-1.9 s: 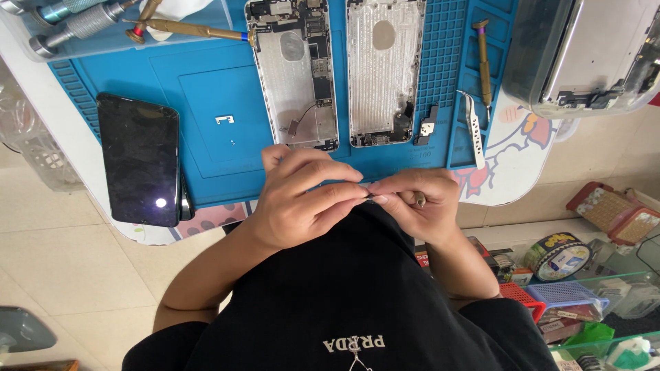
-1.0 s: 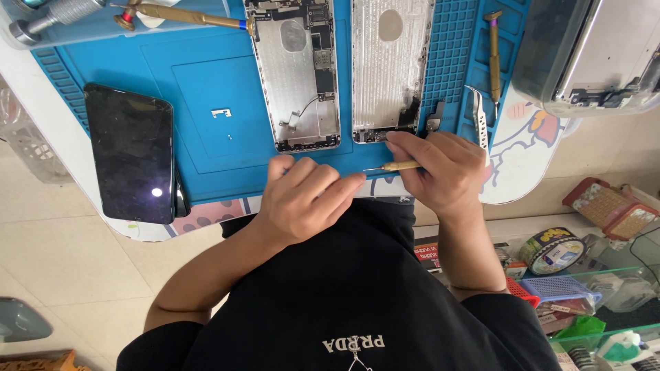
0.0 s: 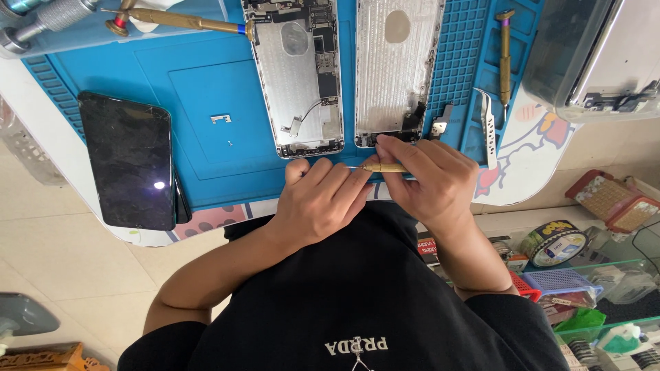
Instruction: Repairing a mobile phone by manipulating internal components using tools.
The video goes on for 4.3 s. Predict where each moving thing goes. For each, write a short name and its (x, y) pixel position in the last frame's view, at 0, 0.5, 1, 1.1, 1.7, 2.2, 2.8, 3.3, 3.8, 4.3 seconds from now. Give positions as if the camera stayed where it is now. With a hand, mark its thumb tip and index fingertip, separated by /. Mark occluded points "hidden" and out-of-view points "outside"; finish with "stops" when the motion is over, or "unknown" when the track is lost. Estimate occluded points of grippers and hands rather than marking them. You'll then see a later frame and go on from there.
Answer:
gold precision screwdriver: (392, 168) (386, 168) (460, 125) (473, 125) (463, 117) (456, 114) stops
white curved tweezers: (489, 127) (489, 127) (489, 127) (487, 116) (483, 114) (493, 131) stops
left hand: (368, 186)/(366, 165) (367, 184)/(368, 148) stops
right hand: (380, 151)/(385, 138) (381, 155)/(384, 139) (465, 138)/(474, 130) (473, 139)/(481, 138) (460, 133)/(468, 135) (384, 154)/(383, 141) (380, 153)/(382, 144) (385, 155)/(388, 146) (385, 157)/(388, 151) (384, 162)/(385, 150)

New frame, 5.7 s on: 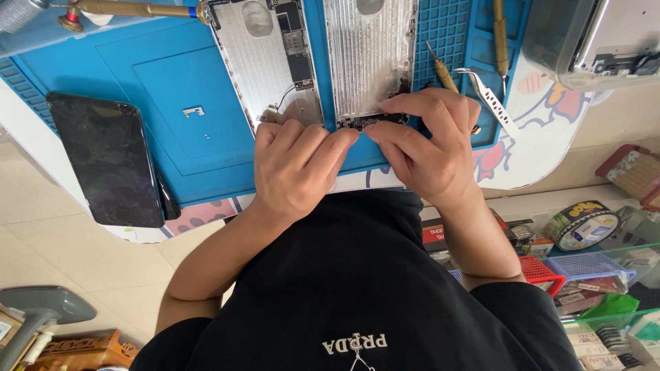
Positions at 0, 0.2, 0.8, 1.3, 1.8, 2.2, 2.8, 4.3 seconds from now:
left hand: (348, 135)/(351, 128) (347, 137)/(353, 129) (348, 137)/(352, 128) (348, 136)/(354, 128) (345, 137)/(354, 129) (345, 137)/(356, 126) (349, 136)/(337, 110) (354, 138)/(341, 117)

